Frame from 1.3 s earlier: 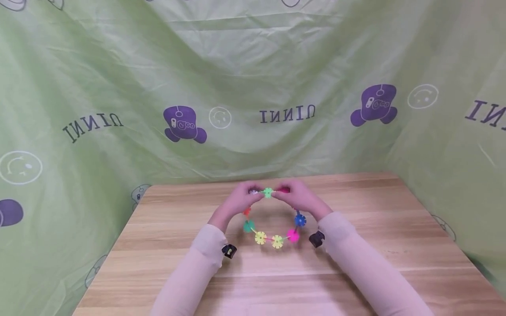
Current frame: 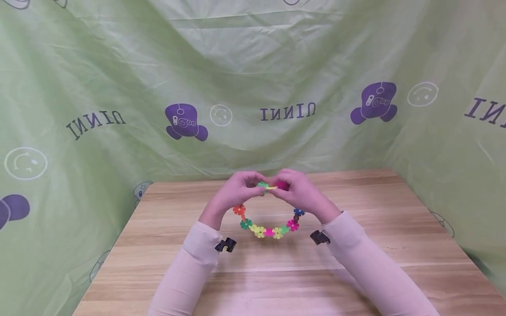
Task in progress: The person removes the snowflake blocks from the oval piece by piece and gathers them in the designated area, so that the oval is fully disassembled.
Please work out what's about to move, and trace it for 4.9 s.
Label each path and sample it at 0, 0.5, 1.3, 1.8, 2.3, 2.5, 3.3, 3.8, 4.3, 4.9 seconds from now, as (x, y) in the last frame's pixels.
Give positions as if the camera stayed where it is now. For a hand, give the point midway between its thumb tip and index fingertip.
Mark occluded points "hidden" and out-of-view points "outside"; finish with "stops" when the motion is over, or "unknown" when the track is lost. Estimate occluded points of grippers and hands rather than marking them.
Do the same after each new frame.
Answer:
yellow snowflake block: (272, 188) (272, 188) (269, 188) (267, 186) (264, 184) (263, 185) (263, 185) (260, 182) (239, 181) (225, 204)
pink snowflake block: (281, 185) (281, 187) (279, 186) (276, 183) (273, 180) stops
left hand: (268, 188) (267, 189) (263, 191) (267, 190) (269, 187) (269, 188) (268, 188) (266, 184) (244, 183) (229, 205)

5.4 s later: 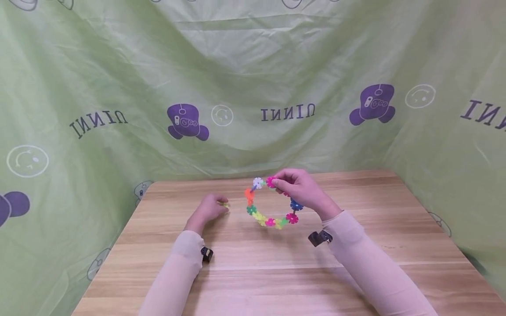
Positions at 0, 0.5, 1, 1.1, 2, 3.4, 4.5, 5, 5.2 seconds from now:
pink snowflake block: (270, 182) (272, 184) (274, 183) (274, 184) (271, 180) (266, 181) (241, 197) (246, 211) (246, 211)
left hand: (227, 206) (251, 188) (273, 186) (274, 186) (269, 182) (268, 185) (244, 199) (242, 200) (244, 193)

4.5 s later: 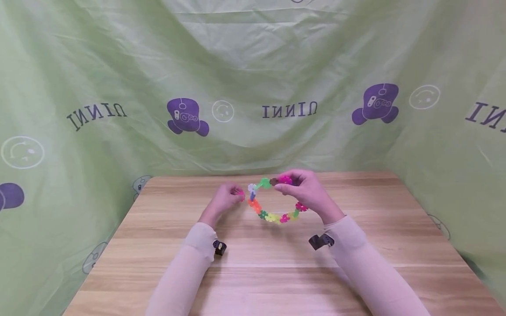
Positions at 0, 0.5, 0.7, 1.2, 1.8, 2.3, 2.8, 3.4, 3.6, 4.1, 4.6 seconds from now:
pink snowflake block: (240, 195) (246, 209) stops
brown snowflake block: (274, 182) (274, 182) (273, 183) (272, 182) (270, 185) (269, 185) (267, 183) (265, 183) (264, 183) stops
pink snowflake block: (285, 180) (285, 181) (284, 181) (282, 181) (279, 183) (278, 182) (276, 182) (273, 183) stops
left hand: (244, 196) (241, 198) (243, 190) (267, 184) (273, 190) (275, 190) (273, 187) (270, 188) (269, 188) (267, 188) (264, 186)

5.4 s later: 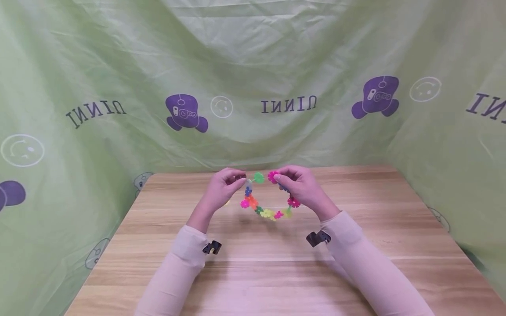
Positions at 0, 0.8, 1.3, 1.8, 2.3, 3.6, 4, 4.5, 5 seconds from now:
brown snowflake block: (240, 177) (235, 205) (235, 209) stops
pink snowflake block: (273, 176) (273, 176) (273, 177) (273, 177) (270, 180) (262, 176) (261, 180) (261, 182) (251, 180)
light blue snowflake block: (281, 186) (282, 186) (282, 187) (282, 188) (280, 189) (270, 178) (270, 182) stops
left hand: (246, 178) (240, 208) (237, 211) (241, 197) (264, 181) (262, 178) (267, 183) (266, 186) (256, 182)

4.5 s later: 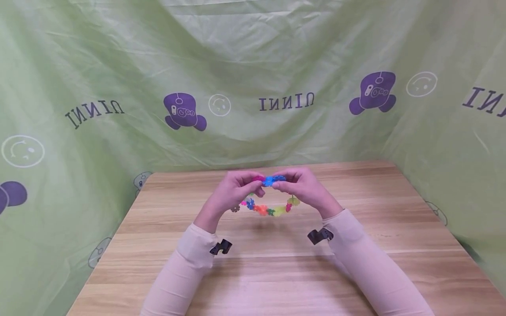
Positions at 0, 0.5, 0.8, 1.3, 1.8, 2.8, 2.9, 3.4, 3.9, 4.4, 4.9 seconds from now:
pink snowflake block: (259, 179) (250, 178) (232, 186) (220, 214) stops
left hand: (264, 184) (255, 179) (237, 187) (223, 211) (226, 202) (270, 191) (270, 191) (268, 186) (267, 184) stops

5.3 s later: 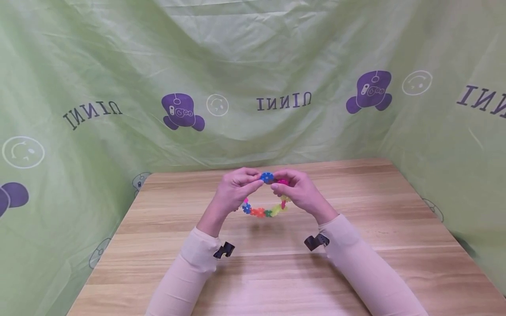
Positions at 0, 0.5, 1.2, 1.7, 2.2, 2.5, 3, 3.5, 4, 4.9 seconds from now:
light blue snowflake block: hidden hidden hidden hidden (239, 173) (222, 177) (211, 196) (212, 201) (213, 202) hidden
left hand: (262, 182) (261, 181) (261, 181) (260, 179) (244, 174) (229, 177) (217, 198) (211, 200) (215, 193) (257, 179)

